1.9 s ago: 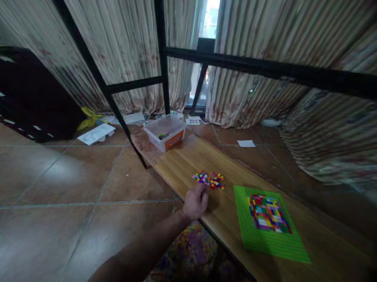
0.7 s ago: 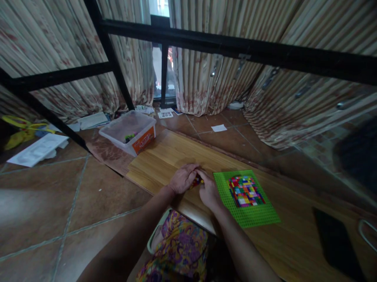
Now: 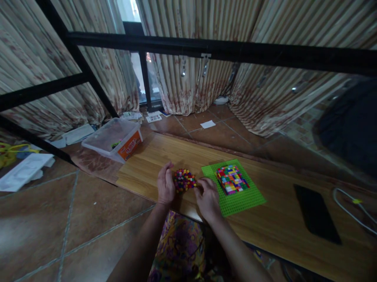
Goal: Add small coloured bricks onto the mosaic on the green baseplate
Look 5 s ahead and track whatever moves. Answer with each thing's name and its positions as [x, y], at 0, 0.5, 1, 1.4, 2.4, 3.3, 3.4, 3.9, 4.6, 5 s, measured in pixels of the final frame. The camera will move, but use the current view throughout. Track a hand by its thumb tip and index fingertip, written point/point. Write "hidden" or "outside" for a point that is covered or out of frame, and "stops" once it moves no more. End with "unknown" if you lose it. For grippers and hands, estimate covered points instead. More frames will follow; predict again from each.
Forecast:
small yellow brick: hidden [202, 189] [251, 188] [238, 182] hidden hidden hidden hidden hidden hidden
small coloured brick: hidden hidden hidden hidden hidden hidden [194, 181] [230, 192] [242, 183] [243, 184]
left hand: [168, 171]/[172, 164] [181, 196]/[177, 178] [182, 191]/[177, 174] [181, 190]/[178, 174] [180, 189]/[177, 176] [165, 176]/[168, 170] stops
right hand: [198, 188]/[196, 182] [204, 190]/[202, 191] [255, 192]/[249, 188] [243, 185]/[235, 182] [243, 185]/[237, 185] [196, 182]/[191, 182] [195, 183]/[190, 184] [235, 196]/[230, 194] [245, 186]/[243, 184] [245, 188]/[242, 185]

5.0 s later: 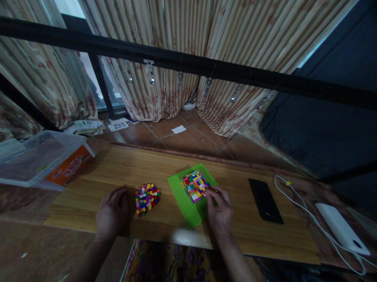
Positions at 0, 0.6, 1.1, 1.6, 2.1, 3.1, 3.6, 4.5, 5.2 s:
small coloured brick: hidden hidden hidden hidden [161, 200] [162, 204] [206, 193] [206, 192] hidden
right hand: [209, 195]/[206, 192] [213, 198]/[209, 192] [168, 206]/[163, 202] [159, 198]/[156, 198] [162, 201]/[159, 202] [166, 206]/[161, 207] [208, 196]/[206, 195] [208, 195]/[205, 194] [208, 201]/[204, 197]

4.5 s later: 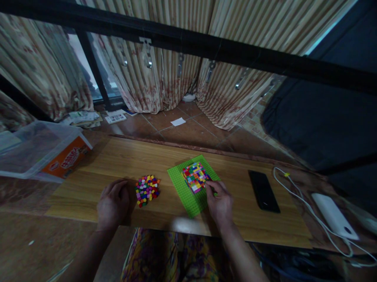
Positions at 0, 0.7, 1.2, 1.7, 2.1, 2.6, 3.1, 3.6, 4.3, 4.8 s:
small coloured brick: hidden hidden hidden hidden [154, 198] [156, 199] [208, 193] [208, 182] [208, 182] hidden
right hand: [208, 185]/[205, 185] [208, 192]/[204, 188] [151, 214]/[146, 213] [157, 200]/[153, 197] [156, 200]/[152, 199] [158, 202]/[156, 205] [209, 196]/[207, 192] [211, 186]/[207, 183] stops

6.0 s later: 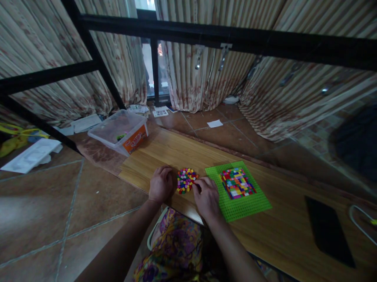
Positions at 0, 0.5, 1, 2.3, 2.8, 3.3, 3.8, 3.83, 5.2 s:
small purple brick: [200, 183] [200, 183] [200, 183] [200, 183] [200, 183] [200, 183] [199, 185] [199, 186] [243, 187]
small coloured brick: [194, 183] [213, 195] [252, 192] [249, 193] hidden hidden hidden hidden hidden
right hand: [195, 184]/[193, 184] [215, 199]/[212, 197] [256, 197]/[250, 194] [251, 195]/[247, 194] [253, 199]/[249, 195] [209, 197]/[204, 193] [200, 187]/[197, 188] [200, 188]/[197, 188] [246, 188]/[242, 187]

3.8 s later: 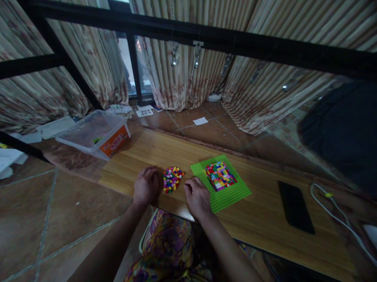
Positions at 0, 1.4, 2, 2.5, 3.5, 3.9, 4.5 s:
small purple brick: [185, 183] [225, 179] [229, 180] [226, 180] hidden hidden hidden
small orange brick: [184, 173] [184, 173] [184, 173] [184, 173] [183, 173] [192, 179] [210, 190]
right hand: [187, 185]/[183, 186] [228, 180]/[225, 180] [232, 185]/[228, 180] [230, 186]/[225, 181] [185, 175]/[180, 172] [187, 181]/[184, 184] [213, 193]/[206, 191]

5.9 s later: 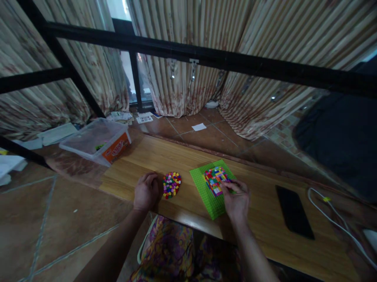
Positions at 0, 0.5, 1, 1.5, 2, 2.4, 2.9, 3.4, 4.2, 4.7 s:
small coloured brick: hidden hidden hidden hidden [173, 195] [179, 196] [185, 196] [184, 196] [234, 192] [227, 184]
right hand: [224, 183]/[222, 184] [228, 186]/[228, 181] [225, 181]/[226, 177] [182, 198]/[181, 195] [174, 194]/[175, 196] [181, 196]/[179, 198] [188, 200]/[182, 198] [187, 200]/[182, 198] [235, 196]/[230, 192] [229, 187]/[225, 185]

